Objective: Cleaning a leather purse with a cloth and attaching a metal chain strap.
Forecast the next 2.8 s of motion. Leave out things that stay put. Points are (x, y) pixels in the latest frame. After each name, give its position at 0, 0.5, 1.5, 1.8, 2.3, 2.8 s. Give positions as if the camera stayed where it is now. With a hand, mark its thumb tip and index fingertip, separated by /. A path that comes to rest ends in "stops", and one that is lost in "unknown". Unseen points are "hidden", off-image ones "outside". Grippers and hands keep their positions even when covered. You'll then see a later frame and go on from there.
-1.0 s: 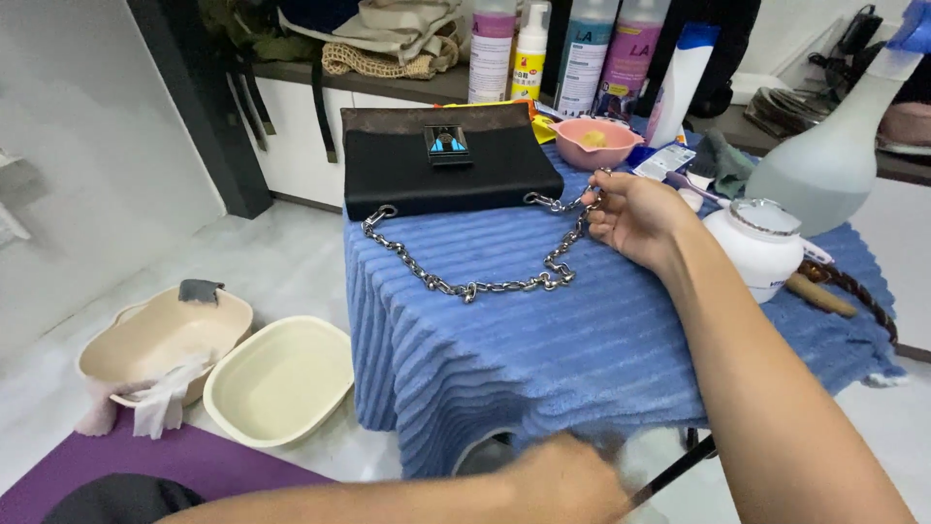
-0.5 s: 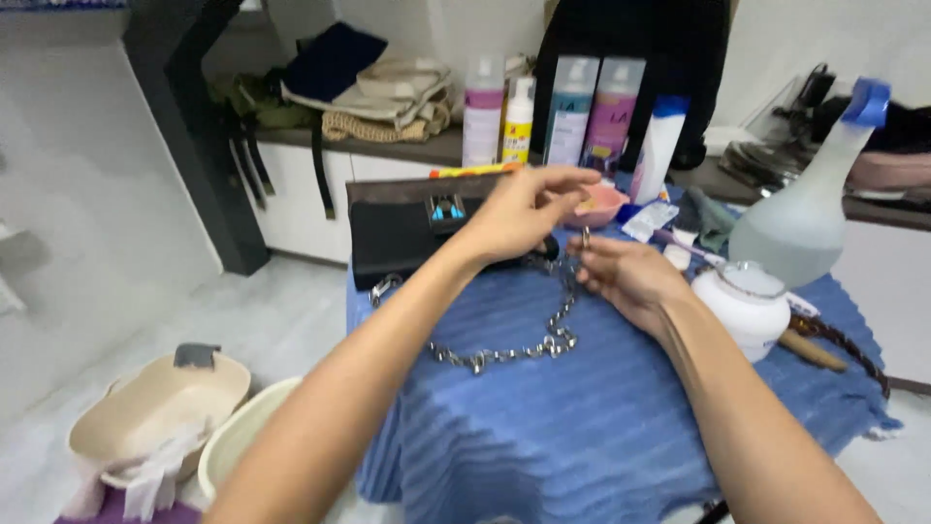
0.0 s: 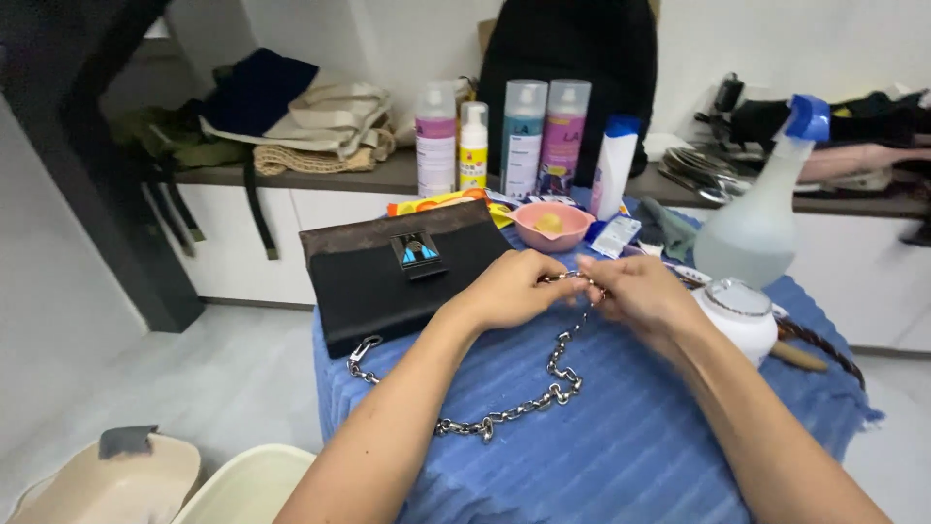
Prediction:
left hand: (584, 281)/(577, 300) (566, 260)/(565, 280) (554, 248)/(556, 276) stops
right hand: (578, 261)/(572, 282) (722, 283)/(730, 290) (648, 245)/(646, 237) (755, 250)/(749, 252) (736, 266)/(753, 303) (704, 248)/(705, 258)

